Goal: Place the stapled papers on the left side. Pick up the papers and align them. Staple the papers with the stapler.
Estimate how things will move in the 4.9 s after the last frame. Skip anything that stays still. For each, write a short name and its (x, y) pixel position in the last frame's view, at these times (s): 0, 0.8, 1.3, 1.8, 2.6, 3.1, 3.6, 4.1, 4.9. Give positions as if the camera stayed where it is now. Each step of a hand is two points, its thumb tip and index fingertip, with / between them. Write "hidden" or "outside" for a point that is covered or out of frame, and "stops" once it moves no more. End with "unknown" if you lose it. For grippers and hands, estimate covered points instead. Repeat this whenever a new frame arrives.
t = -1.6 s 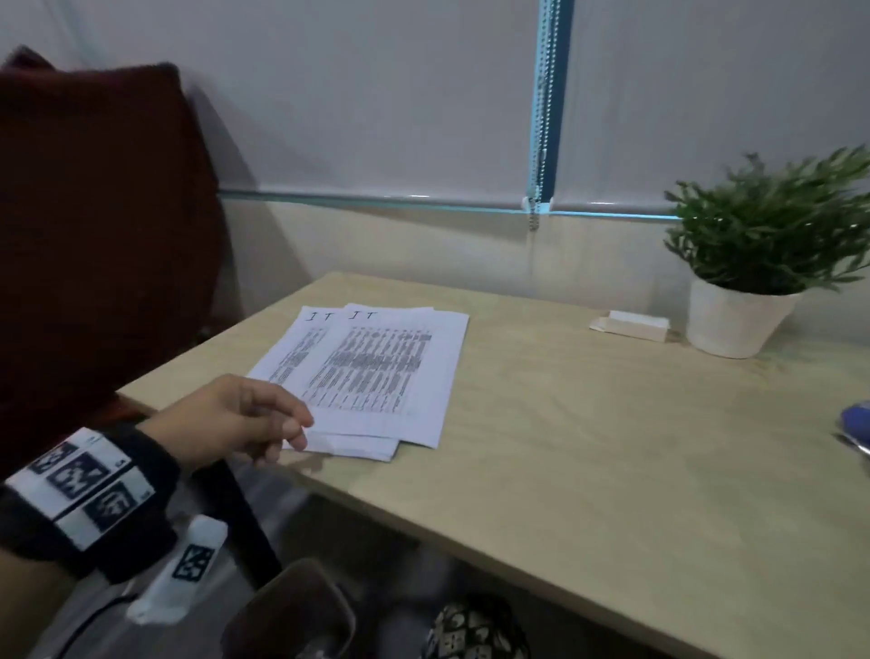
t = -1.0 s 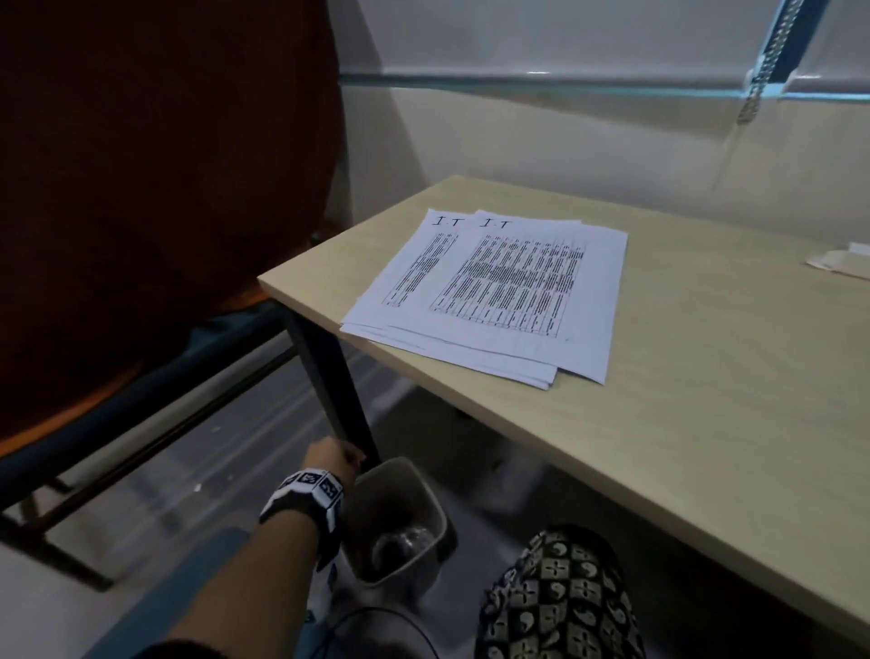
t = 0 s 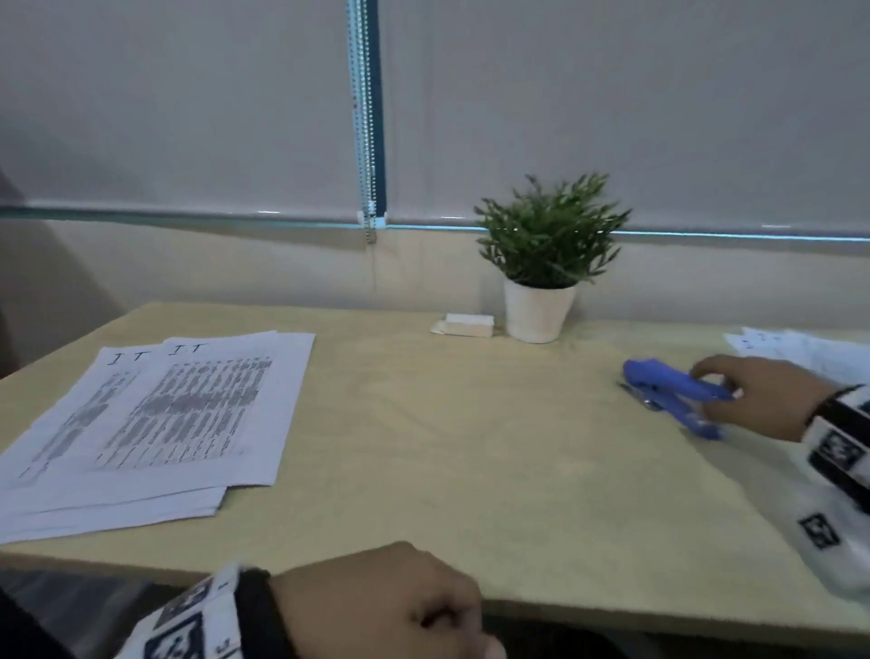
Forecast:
set of printed sheets marked IT: (805, 353) outside outside (711, 270) (535, 461) (534, 491) (519, 517) stops
blue stapler: hidden (717, 388) (717, 388) (692, 385) (661, 382) (653, 391) (542, 420) (526, 410) (519, 369)

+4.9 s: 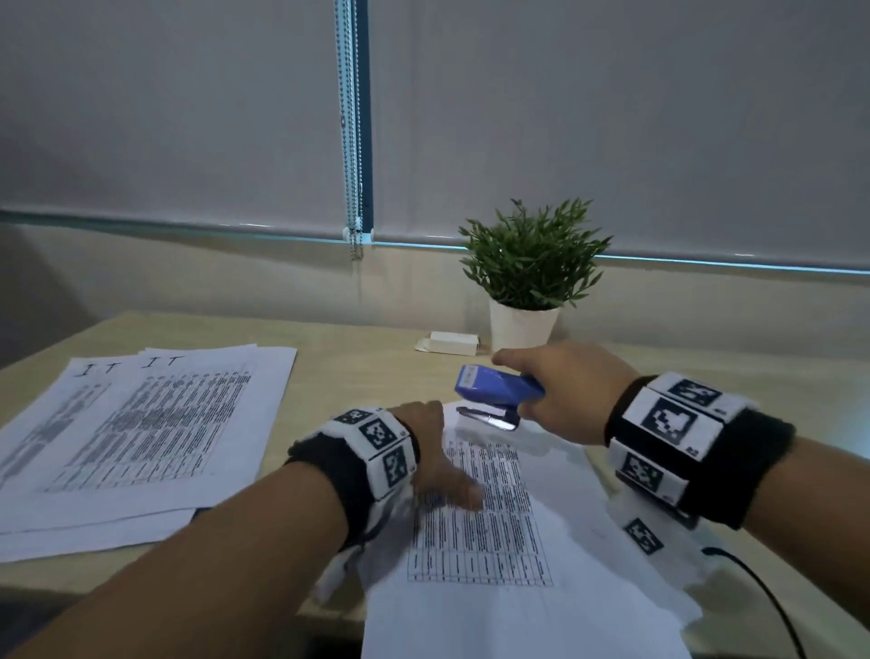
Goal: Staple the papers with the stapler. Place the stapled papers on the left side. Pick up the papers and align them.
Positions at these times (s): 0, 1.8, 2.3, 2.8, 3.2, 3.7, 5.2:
set of printed sheets marked IT: (496, 537) (496, 537) (496, 537) (526, 532) (557, 527) (562, 519) (562, 519)
blue stapler: (498, 391) hidden hidden hidden (659, 421) (608, 477) (538, 373)

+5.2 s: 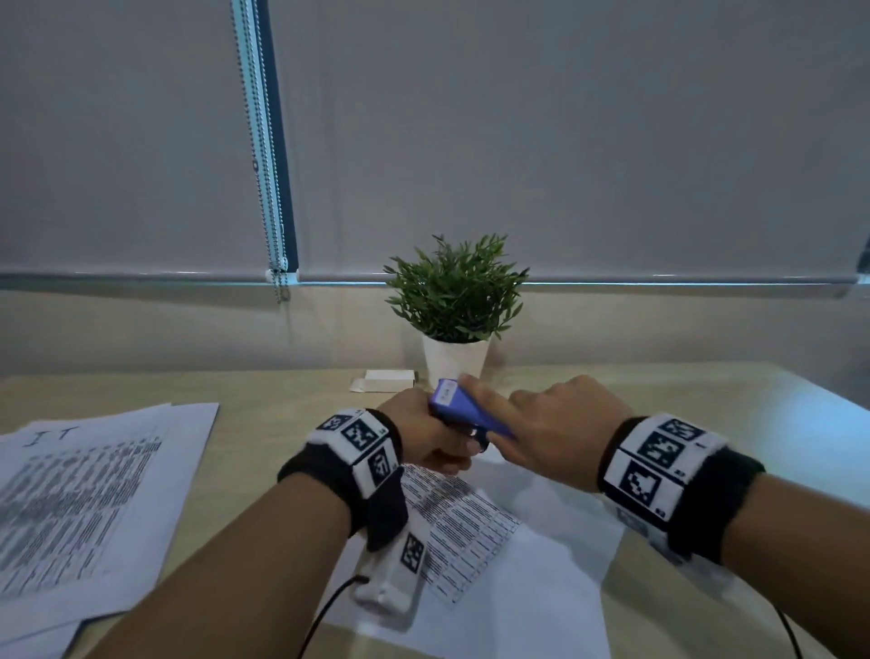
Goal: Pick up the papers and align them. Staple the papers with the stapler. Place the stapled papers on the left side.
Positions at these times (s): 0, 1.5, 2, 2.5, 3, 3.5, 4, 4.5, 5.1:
set of printed sheets marked IT: (489, 550) (489, 550) (489, 550) (489, 550) (442, 568) (393, 454) (423, 359) (421, 390) (421, 397)
blue stapler: (466, 410) hidden hidden (577, 428) stops

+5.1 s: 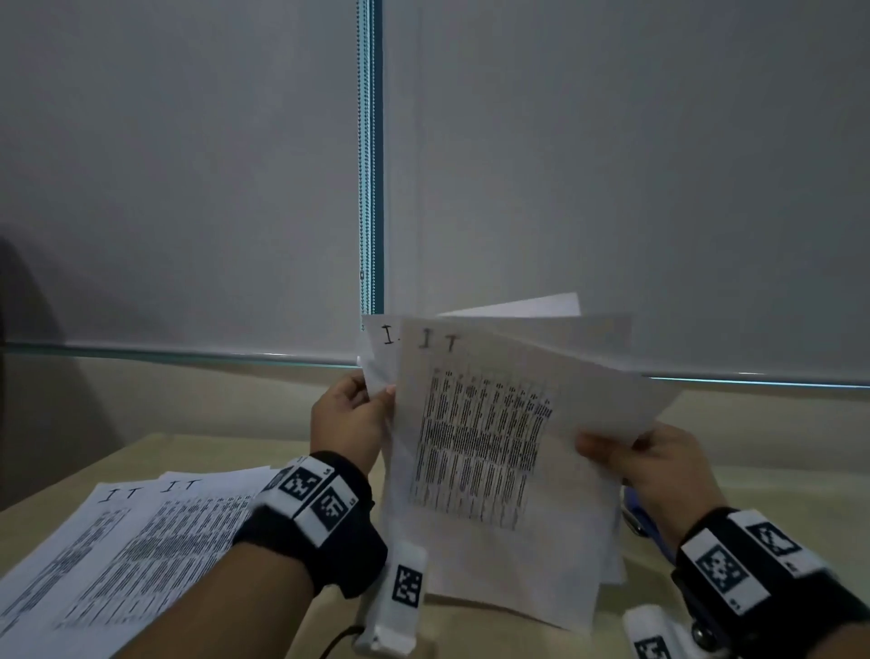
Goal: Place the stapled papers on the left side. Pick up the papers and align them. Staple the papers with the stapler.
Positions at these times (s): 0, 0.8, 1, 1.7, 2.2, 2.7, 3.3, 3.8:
set of printed sheets marked IT: (503, 459) (522, 471) (521, 457) (502, 465) (506, 458) (549, 468) (573, 516) (580, 515)
blue stapler: (642, 519) (642, 519) (642, 519) (642, 519) (640, 480) (759, 293) (614, 346) (611, 342)
left hand: (394, 388)/(398, 379) (443, 384)/(431, 360) (438, 362)/(430, 347) (428, 382)/(438, 377) (429, 371)/(440, 366) (475, 384)/(484, 378) (500, 429)/(518, 422) (522, 443)/(527, 436)
right hand: (591, 464)/(573, 427) (585, 436)/(594, 410) (604, 422)/(607, 394) (632, 462)/(632, 454) (647, 481)/(645, 462) (682, 348)/(659, 284) (534, 429)/(534, 355) (524, 408)/(535, 355)

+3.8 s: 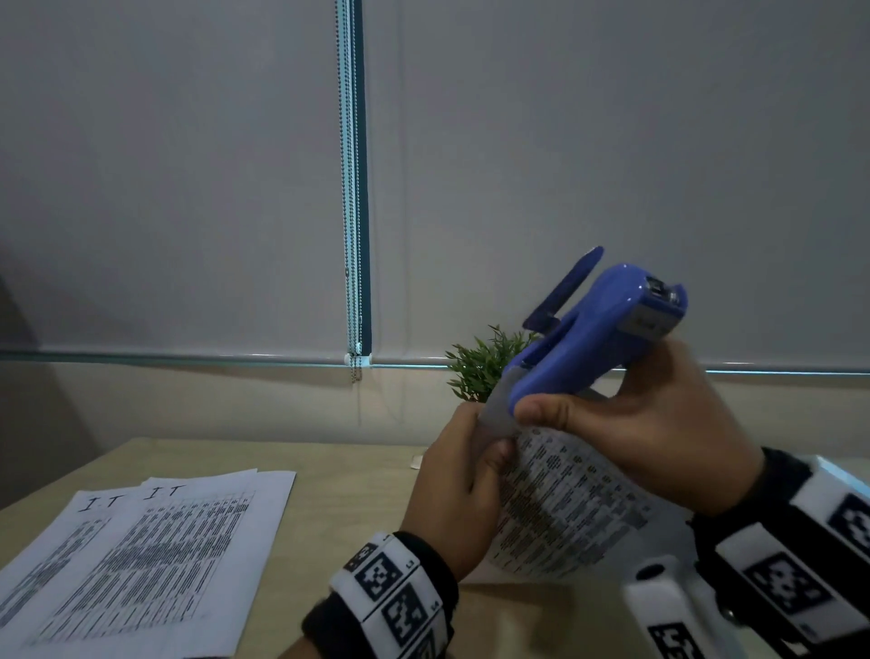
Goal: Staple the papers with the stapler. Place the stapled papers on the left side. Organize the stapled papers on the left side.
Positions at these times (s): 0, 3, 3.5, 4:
stack of stapled papers marked IT: (143, 564) (143, 564) (143, 474) (187, 493)
set of printed sheets marked IT: (571, 510) (233, 565) (259, 565) (289, 577)
right hand: (509, 404)/(520, 350) (299, 528)/(320, 520) (324, 509)/(342, 505) (346, 518)/(358, 505)

